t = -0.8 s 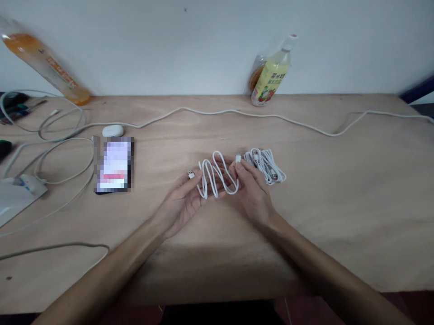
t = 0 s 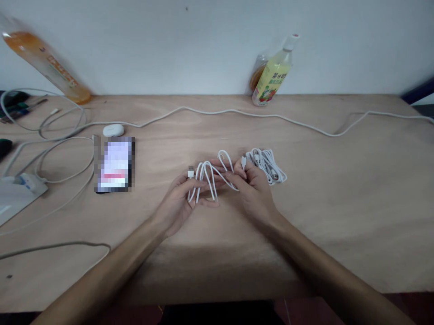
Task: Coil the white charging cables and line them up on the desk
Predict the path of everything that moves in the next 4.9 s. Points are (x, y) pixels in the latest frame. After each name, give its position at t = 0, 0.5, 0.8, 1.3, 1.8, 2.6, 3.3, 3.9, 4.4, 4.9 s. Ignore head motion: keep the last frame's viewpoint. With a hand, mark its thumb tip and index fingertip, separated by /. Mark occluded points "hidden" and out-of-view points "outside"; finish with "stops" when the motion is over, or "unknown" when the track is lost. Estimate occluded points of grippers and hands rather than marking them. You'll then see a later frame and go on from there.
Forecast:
white USB charging cable: (214, 176) (217, 170) (217, 171) (216, 180) (216, 187) (216, 187) (219, 183) (215, 175) (215, 172) (213, 172)
left hand: (211, 182)/(215, 172) (211, 174)/(213, 170) (213, 174)/(216, 169) (215, 175)/(214, 178) (216, 178)/(221, 168) (215, 178)/(221, 185) (224, 185)/(232, 173) (214, 175)/(217, 169) (206, 172)/(209, 170) (198, 164)/(205, 147)
right hand: (223, 172)/(243, 181) (228, 164)/(229, 153) (226, 162)/(221, 162) (208, 181)/(203, 173) (206, 186)/(207, 193) (208, 187)/(214, 198) (208, 181)/(210, 189) (216, 173)/(208, 165) (222, 163)/(215, 166) (227, 178)/(222, 172)

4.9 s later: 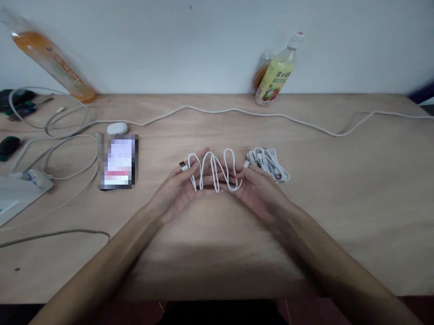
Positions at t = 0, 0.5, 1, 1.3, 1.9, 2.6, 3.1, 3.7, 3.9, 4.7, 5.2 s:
left hand: (201, 162)/(207, 145) (206, 168)/(211, 147) (214, 175)/(218, 163) (213, 175)/(218, 163) (211, 175)/(216, 159) (202, 167)/(216, 157) (194, 159)/(216, 159) (194, 159)/(216, 159) (192, 157)/(216, 156) (180, 149)/(210, 153) (176, 149)/(203, 151)
right hand: (229, 176)/(224, 170) (228, 185)/(215, 168) (230, 184)/(218, 168) (229, 185)/(214, 166) (231, 184)/(215, 168) (231, 182)/(213, 166) (231, 182)/(213, 167) (231, 181)/(216, 168) (231, 182)/(215, 167) (233, 179)/(217, 163) (232, 178)/(218, 165)

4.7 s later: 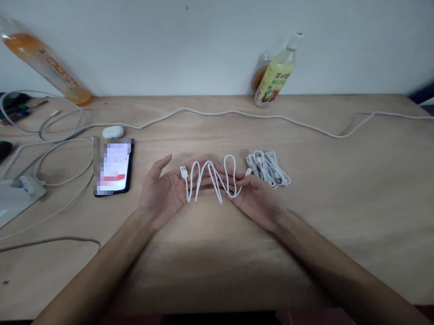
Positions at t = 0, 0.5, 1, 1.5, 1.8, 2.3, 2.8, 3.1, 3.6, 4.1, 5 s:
white USB charging cable: (214, 179) (215, 179) (216, 184) (227, 194) (235, 192) (242, 202) (235, 199) (219, 182) (217, 183) (212, 184) (213, 179)
left hand: (177, 154)/(209, 157) (174, 154)/(201, 155) (206, 173)/(209, 159) (218, 193)/(211, 152) (216, 188)/(210, 155) (223, 189)/(221, 184) (243, 211)/(246, 216) (231, 191)/(232, 187) (223, 186)/(222, 183) (222, 182)/(219, 186) (219, 188)/(209, 160)
right hand: (232, 184)/(216, 168) (232, 182)/(217, 169) (225, 192)/(209, 175) (212, 200)/(216, 191) (219, 186)/(223, 193) (238, 171)/(246, 207) unknown

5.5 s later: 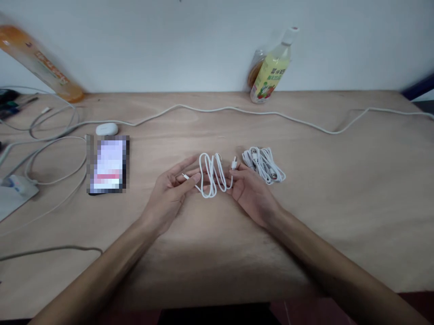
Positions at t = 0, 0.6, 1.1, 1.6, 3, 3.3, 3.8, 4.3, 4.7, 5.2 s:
white USB charging cable: (212, 175) (211, 178) (215, 174) (216, 179) (223, 184) (223, 177) (221, 180) (217, 183) (218, 179) (214, 179)
left hand: (205, 173)/(199, 155) (207, 165)/(215, 178) (215, 180)/(217, 167) (217, 187)/(215, 176) (225, 211)/(219, 178) (206, 175)/(200, 169) (198, 173)/(197, 182) (221, 192)/(191, 200) (208, 179)/(194, 192) (208, 174)/(201, 181)
right hand: (224, 171)/(228, 170) (216, 177)/(233, 183) (219, 173)/(236, 180) (216, 178)/(230, 180) (222, 175)/(241, 188) (227, 173)/(243, 186) (217, 179)/(241, 185) (216, 187)/(233, 183) (220, 178)/(230, 176) (221, 172)/(220, 161)

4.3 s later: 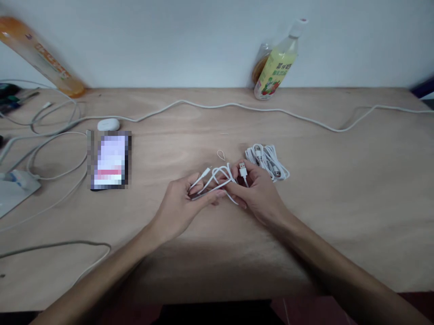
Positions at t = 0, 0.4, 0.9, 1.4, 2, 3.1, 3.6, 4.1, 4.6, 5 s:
white USB charging cable: (220, 180) (220, 176) (217, 175) (221, 176) (214, 167) stops
left hand: (224, 189)/(193, 196) (211, 175)/(196, 189) (211, 171)/(204, 178) (218, 179)/(217, 177) (207, 164)/(208, 164) (190, 154)/(217, 157) (193, 160)/(212, 152) (185, 154)/(209, 149) (168, 143)/(207, 147) (164, 140)/(208, 145)
right hand: (219, 183)/(235, 180) (223, 175)/(233, 173) (224, 168)/(223, 157) (237, 157)/(224, 166) (244, 153)/(233, 160) (246, 151)/(235, 151) (244, 152)/(235, 150) (244, 152)/(234, 149) (249, 156)/(234, 149) (255, 148)/(235, 149)

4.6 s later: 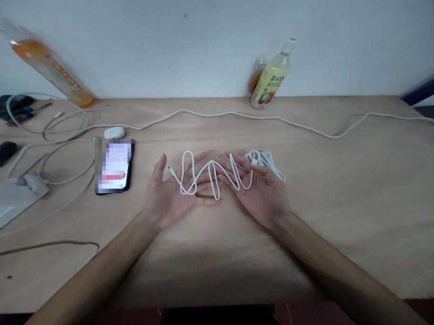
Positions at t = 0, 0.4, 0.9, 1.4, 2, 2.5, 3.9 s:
white USB charging cable: (213, 174) (213, 173) (207, 179) (202, 184) (210, 204) (204, 218) (220, 204)
left hand: (171, 150)/(207, 153) (167, 148)/(207, 152) (205, 170)/(220, 164) (226, 205)/(219, 188) (229, 219)/(233, 204) (229, 198)/(232, 202) (219, 200)/(220, 210)
right hand: (246, 162)/(231, 156) (251, 155)/(232, 155) (229, 175)/(212, 164) (216, 190)/(204, 170) (211, 213)/(197, 202) (213, 211)/(214, 216) (225, 185)/(229, 209)

